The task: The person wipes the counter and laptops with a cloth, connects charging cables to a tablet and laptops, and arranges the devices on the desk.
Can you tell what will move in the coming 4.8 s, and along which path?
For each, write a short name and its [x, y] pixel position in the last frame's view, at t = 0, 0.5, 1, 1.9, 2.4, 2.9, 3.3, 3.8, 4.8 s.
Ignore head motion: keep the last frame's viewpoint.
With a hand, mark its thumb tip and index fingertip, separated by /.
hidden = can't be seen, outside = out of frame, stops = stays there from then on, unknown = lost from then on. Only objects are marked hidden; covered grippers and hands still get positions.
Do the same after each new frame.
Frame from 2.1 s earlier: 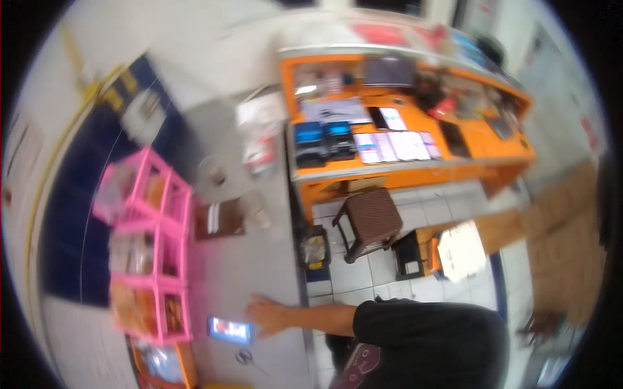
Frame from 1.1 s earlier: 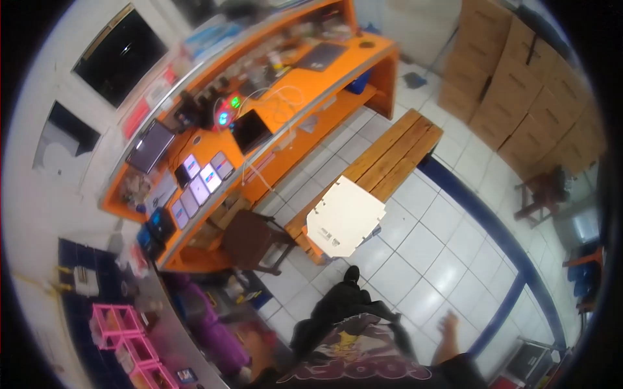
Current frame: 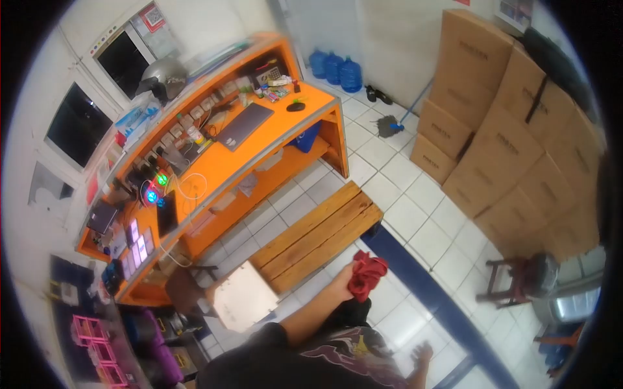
red cloth: [367, 275] [400, 160] [375, 110] [270, 102] [272, 96] stops
crumpled white tissue: hidden hidden hidden [246, 72] [246, 72] [258, 73] [270, 75] [324, 93] [363, 129]
left hand: [361, 260]/[371, 261] [390, 146]/[398, 147] [361, 101]/[372, 97] [273, 93]/[270, 105] [259, 76]/[261, 79] [240, 91]/[238, 90] [270, 81]/[270, 78] [267, 84]/[265, 86] [247, 79]/[245, 79]
right hand: [426, 341]/[424, 343] [458, 258]/[454, 264] [460, 163]/[460, 169] [397, 120]/[401, 126] [373, 93]/[375, 97] [387, 147]/[391, 153] [311, 85]/[314, 90] [323, 93]/[323, 94] [363, 130]/[364, 133]

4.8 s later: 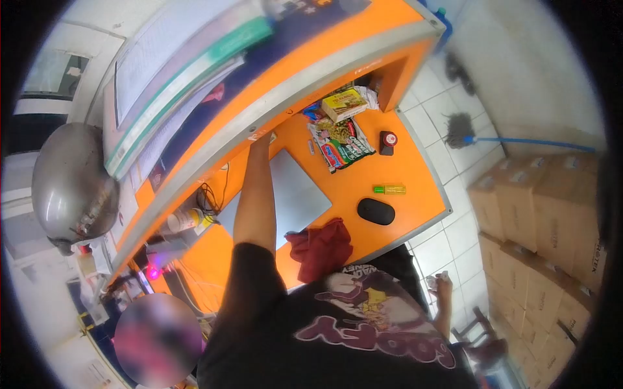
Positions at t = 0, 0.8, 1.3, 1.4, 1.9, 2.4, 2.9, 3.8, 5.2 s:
crumpled white tissue: [437, 283] [444, 256] [435, 248] [439, 245] [409, 217] [340, 108] [353, 115] [431, 238] [390, 202]
green and white instant noodle packet: [340, 141] [345, 141] [330, 174] [334, 167] [327, 170] [307, 229] [342, 167] hidden hidden
blue banknote: hidden hidden [356, 156] [356, 156] [356, 156] [356, 156] [356, 156] [356, 156] [363, 171]
yellow-green banknote: [269, 138] [269, 138] [269, 138] [269, 138] [269, 138] [269, 138] hidden hidden [325, 199]
left hand: [268, 107]/[263, 104] [341, 137]/[333, 137] [318, 168]/[312, 166] [316, 165]/[311, 159] [302, 177]/[305, 170] [288, 241]/[288, 232] [316, 175]/[314, 164] [353, 43]/[347, 36] [309, 184]/[313, 176]
right hand: [437, 278]/[435, 276] [441, 252]/[442, 253] [435, 236]/[431, 245] [437, 234]/[432, 243] [404, 176]/[392, 175] [345, 82]/[363, 66] [355, 91]/[360, 69] [415, 205]/[408, 192] [368, 170]/[369, 171]

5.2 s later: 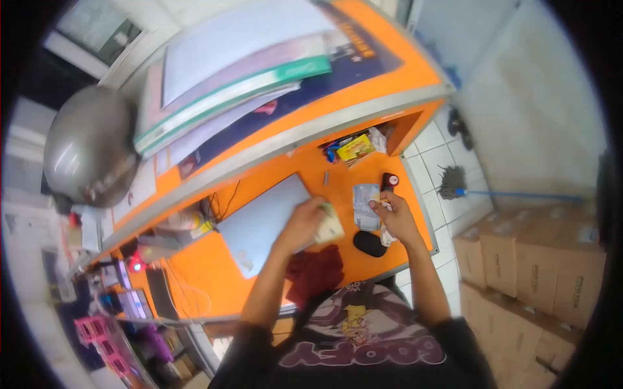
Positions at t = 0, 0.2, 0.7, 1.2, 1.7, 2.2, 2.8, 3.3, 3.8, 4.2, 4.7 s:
crumpled white tissue: [387, 233] [372, 247] [360, 258] [337, 248] [316, 238] [324, 225] hidden hidden [350, 188] [351, 173] [352, 172]
blue banknote: [366, 205] [347, 227] [339, 221] [309, 224] [281, 220] [290, 224] [286, 195] [288, 167] [315, 150] hidden hidden
yellow-green banknote: [328, 225] [335, 234] [331, 236] [300, 238] [291, 227] [306, 225] [296, 195] hidden hidden hidden hidden
left hand: [318, 209]/[322, 202] [335, 229]/[334, 216] [316, 218]/[314, 217] [289, 224]/[293, 227] [274, 221]/[273, 223] [286, 228]/[287, 216] [280, 197]/[281, 193] [284, 174]/[285, 170] [313, 158]/[310, 152] [333, 139]/[332, 134] [314, 131]/[320, 131]
right hand: [372, 205]/[372, 205] [347, 220]/[347, 219] [335, 237]/[334, 229] [351, 159]/[353, 152] [286, 225]/[294, 221] [305, 208]/[299, 209] [330, 149]/[326, 130] [330, 153]/[335, 134] [335, 165]/[337, 150] [343, 169]/[345, 153] [343, 169]/[345, 153]

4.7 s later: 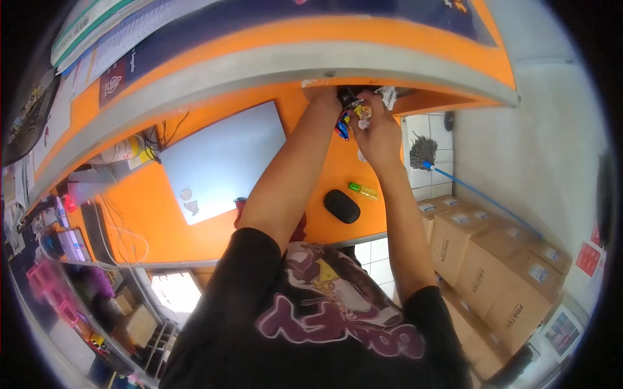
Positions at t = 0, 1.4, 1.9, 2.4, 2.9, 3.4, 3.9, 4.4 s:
crumpled white tissue: [364, 123] hidden hidden [356, 113] [386, 229] [363, 233] [365, 230] [371, 243]
small yellow packet: [361, 113] [361, 113] [361, 113] [361, 113] [361, 113] [361, 113] [361, 113] [346, 116]
crumpled white tissue: [387, 96] [377, 118] [371, 120] [363, 124] [389, 237] [365, 242] [365, 235] [373, 249]
blue and red snack wrappers: [343, 127] [343, 127] [338, 124] [309, 113] [351, 150] [358, 195] [364, 210] [370, 142]
left hand: [325, 55]/[329, 57] [307, 112]/[302, 109] [342, 135]/[318, 124] [314, 122]/[307, 124] [341, 153]/[339, 156] [346, 199]/[348, 198] [365, 246]/[360, 230] [277, 197]/[272, 188]
right hand: [354, 115]/[364, 97] [373, 92]/[375, 91] [354, 102]/[359, 90] [366, 106]/[368, 105] [389, 194]/[385, 182] [376, 192]/[363, 193] [371, 184]/[366, 183] [358, 127]/[349, 103]

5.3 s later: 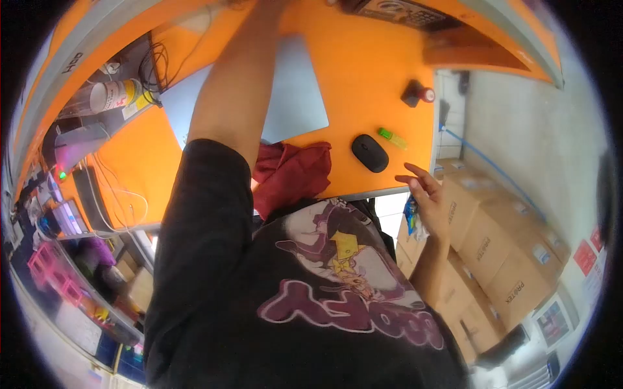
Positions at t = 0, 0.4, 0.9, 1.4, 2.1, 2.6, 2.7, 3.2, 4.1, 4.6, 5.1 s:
closed grey laptop with stickers: [277, 97] [277, 97] [277, 97] [277, 97] [277, 97] [277, 97] [277, 97] [277, 97] [267, 88] [302, 66] [303, 69]
crumpled white tissue: [420, 226] [429, 183] [403, 102] [360, 67] outside [274, 10] [285, 13] [313, 55] [361, 145] [386, 135] [397, 150]
crumpled white tissue: [421, 231] [417, 170] [405, 104] [364, 70] hidden hidden hidden hidden [363, 149] [388, 139] [399, 155]
blue and red snack wrappers: [411, 214] [424, 172] [387, 89] [339, 58] outside [257, 11] [269, 14] outside [343, 133] [372, 121] [388, 132]
small black stamp with red and white top: [417, 93] [417, 93] [382, 58] [329, 28] [278, 4] outside outside outside hidden hidden hidden
small grey-white stick: hidden hidden [263, 164] [309, 116] [231, 195] [197, 217] [196, 215] [209, 217] hidden hidden hidden
left hand: outside outside [277, 143]/[273, 135] [328, 103]/[321, 97] [231, 179]/[236, 173] [191, 202]/[198, 199] [191, 201]/[198, 199] [204, 202]/[210, 201] [206, 117]/[201, 122] [235, 88]/[226, 92] [224, 113]/[219, 114]
right hand: [409, 179]/[406, 164] [431, 142]/[440, 133] [383, 68]/[387, 52] [326, 35]/[332, 17] outside outside outside outside [341, 107]/[344, 103] [371, 94]/[373, 96] [394, 99]/[393, 105]

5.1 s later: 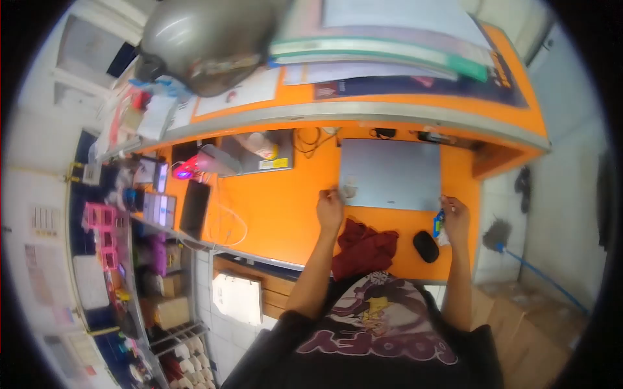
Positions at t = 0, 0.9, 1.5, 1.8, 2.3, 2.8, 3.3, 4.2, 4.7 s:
crumpled white tissue: [443, 236] [403, 280] [438, 186] [417, 223] [331, 245] [232, 262] [146, 246] hidden hidden
crumpled white tissue: [444, 240] [406, 283] [438, 189] [419, 227] [333, 249] [233, 265] [145, 244] hidden hidden
blue and red snack wrappers: [438, 224] [391, 270] [439, 172] [410, 208] [289, 249] [232, 246] [147, 250] [174, 236] hidden
small grey-white stick: hidden [378, 241] [338, 235] [319, 232] [288, 226] [213, 231] hidden hidden [183, 209]
left hand: [338, 191]/[333, 191] [364, 244]/[370, 234] [331, 258]/[336, 253] [312, 258]/[317, 251] [288, 266]/[274, 245] [231, 257]/[221, 252] [141, 253]/[148, 251] [179, 236]/[176, 241] [135, 244]/[140, 240]
right hand: [442, 198]/[443, 205] [381, 250]/[375, 255] [443, 164]/[439, 163] [408, 183]/[403, 186] [292, 226]/[287, 230] [213, 237]/[210, 240] [164, 217]/[174, 217] [150, 186]/[159, 184] [180, 211]/[186, 212]

